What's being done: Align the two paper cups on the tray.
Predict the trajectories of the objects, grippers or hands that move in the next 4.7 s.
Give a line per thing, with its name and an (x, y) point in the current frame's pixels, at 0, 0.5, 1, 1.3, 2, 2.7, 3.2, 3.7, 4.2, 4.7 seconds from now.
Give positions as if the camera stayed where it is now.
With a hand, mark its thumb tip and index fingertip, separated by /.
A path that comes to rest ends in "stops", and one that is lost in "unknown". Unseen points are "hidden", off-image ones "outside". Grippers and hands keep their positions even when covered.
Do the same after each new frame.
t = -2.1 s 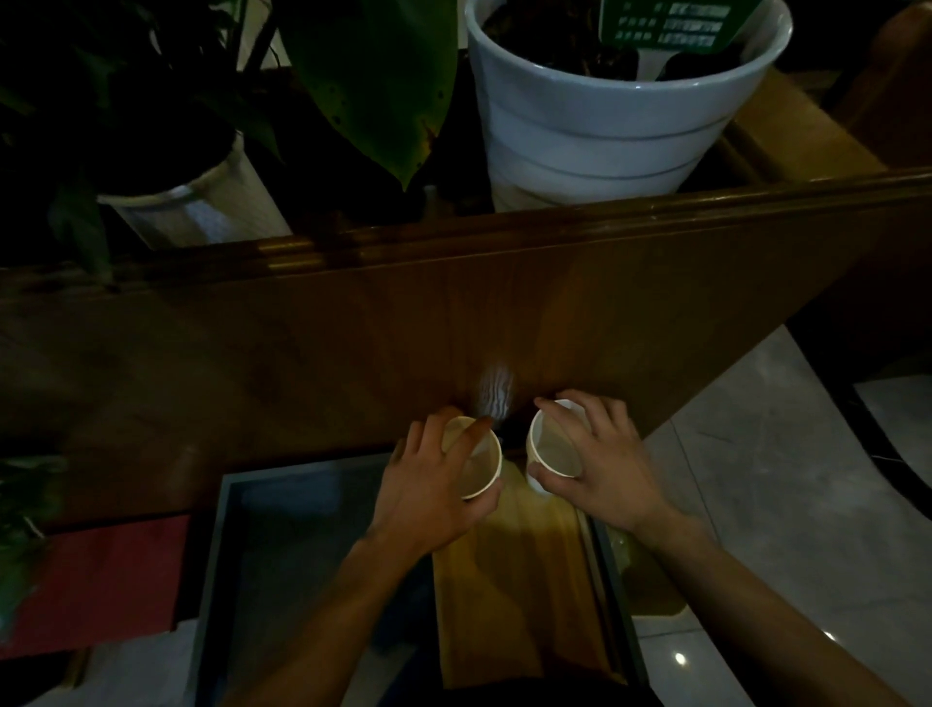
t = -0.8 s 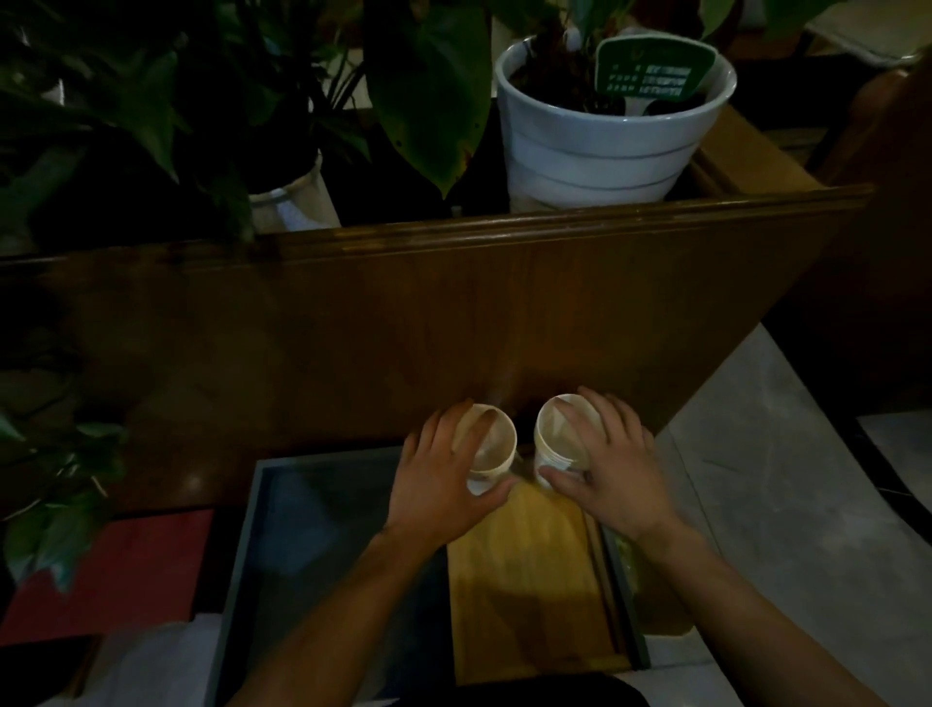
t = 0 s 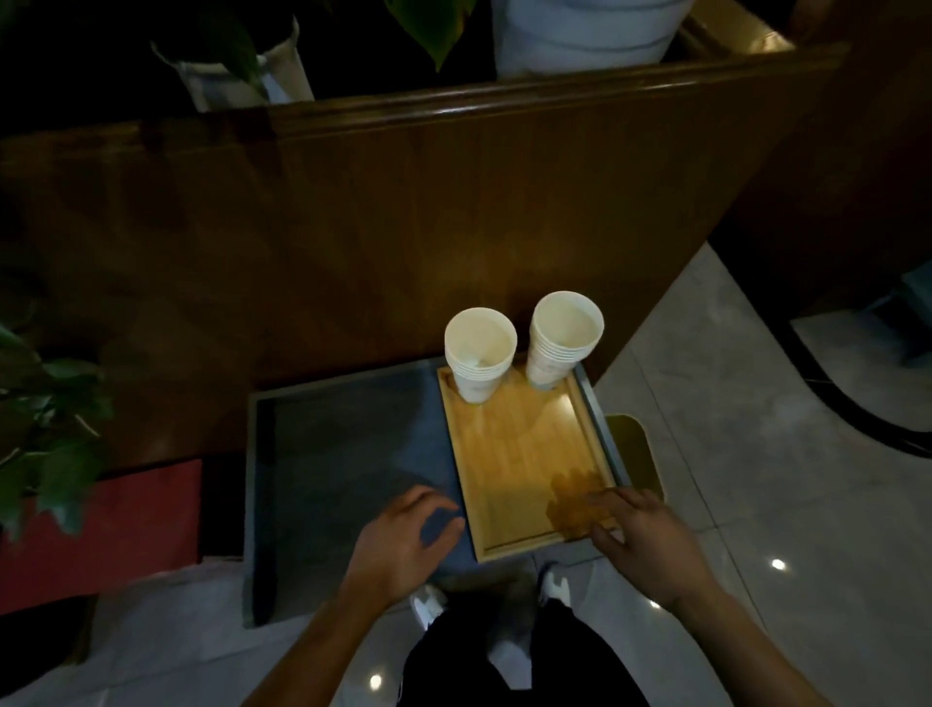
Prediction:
left hand: (460, 518)/(457, 506) (499, 599)/(485, 578) (552, 625)/(519, 583) (521, 576)/(504, 552) (496, 472)/(465, 449) (504, 396)/(441, 365) (496, 399)/(451, 363) (505, 398)/(439, 357) (506, 389)/(450, 357) (504, 395)/(460, 353)
right hand: (589, 527)/(582, 502) (645, 564)/(632, 541) (671, 564)/(657, 541) (642, 539)/(635, 529) (575, 432)/(593, 406) (542, 398)/(563, 333) (538, 391)/(562, 338) (548, 404)/(575, 330) (545, 394)/(560, 340) (542, 398)/(566, 334)

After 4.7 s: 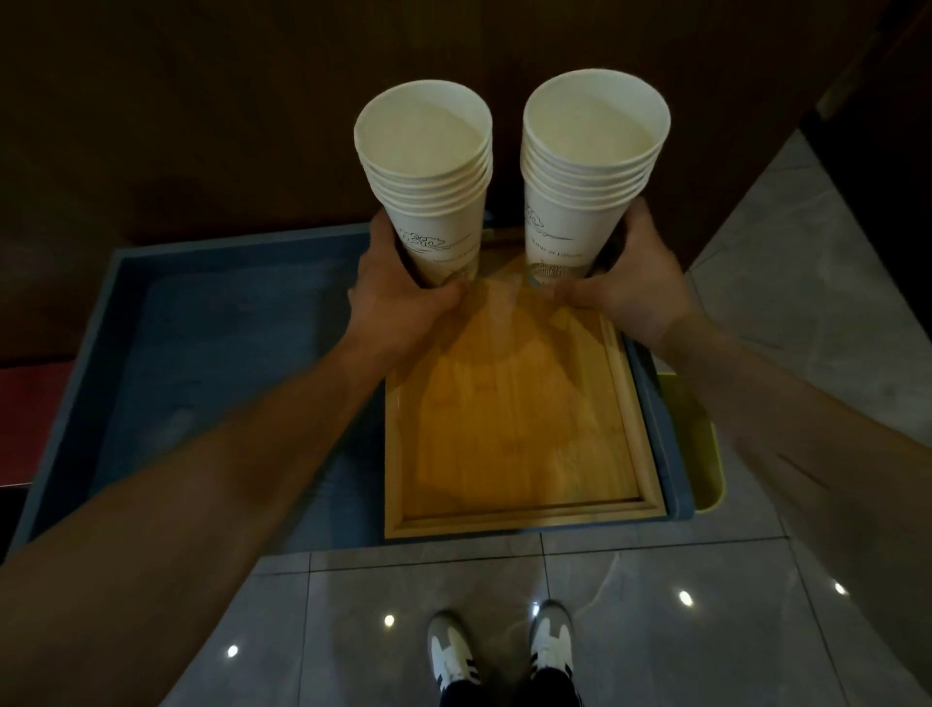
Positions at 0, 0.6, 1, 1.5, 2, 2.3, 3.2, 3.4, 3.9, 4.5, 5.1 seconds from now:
left hand: (477, 278)/(412, 202) (487, 259)/(409, 197) (475, 268)/(411, 197) (483, 277)/(390, 205) (475, 276)/(409, 205) (466, 285)/(412, 203) (480, 274)/(417, 206) (479, 281)/(424, 206) (497, 267)/(395, 207) (482, 275)/(420, 209) (488, 265)/(407, 209)
right hand: (540, 286)/(598, 185) (555, 275)/(589, 185) (539, 265)/(602, 180) (555, 289)/(602, 170) (546, 277)/(597, 184) (543, 285)/(607, 186) (538, 280)/(603, 192) (535, 276)/(600, 201) (543, 287)/(578, 193) (534, 271)/(592, 197) (544, 284)/(577, 190)

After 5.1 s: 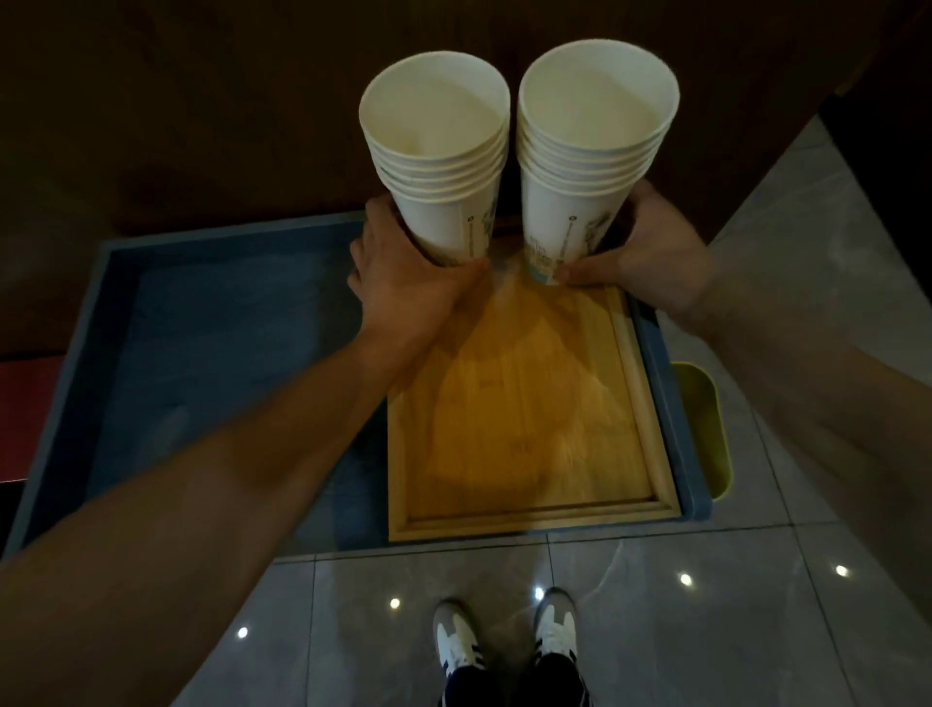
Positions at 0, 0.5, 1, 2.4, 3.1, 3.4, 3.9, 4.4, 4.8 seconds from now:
stack of white paper cups: (437, 155) (439, 160) (440, 156) (440, 165) (422, 160) (404, 164) stops
stack of white paper cups: (588, 152) (587, 155) (585, 154) (592, 159) (600, 147) stops
left hand: (493, 255)/(406, 195) (485, 271)/(421, 194) (493, 254)/(409, 194) (488, 281)/(420, 186) (468, 280)/(405, 191) (453, 283)/(390, 199) (454, 283)/(384, 186) (430, 280)/(355, 162) (429, 258)/(377, 157)
right hand: (552, 274)/(587, 173) (535, 271)/(609, 173) (550, 277)/(584, 179) (550, 292)/(584, 179) (552, 269)/(601, 153) (553, 267)/(598, 155) (563, 273)/(596, 165) (592, 245)/(628, 119) (576, 240)/(613, 132)

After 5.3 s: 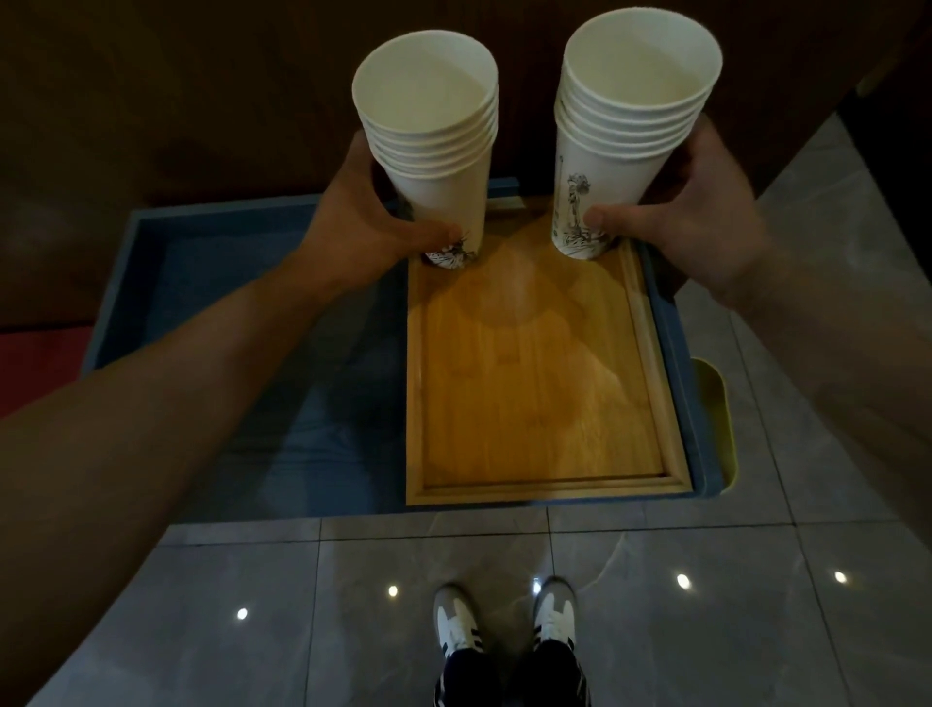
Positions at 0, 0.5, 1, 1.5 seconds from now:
left hand: (455, 232)/(399, 127) (449, 213)/(394, 111) stops
right hand: (588, 218)/(645, 108) (595, 189)/(650, 85) stops

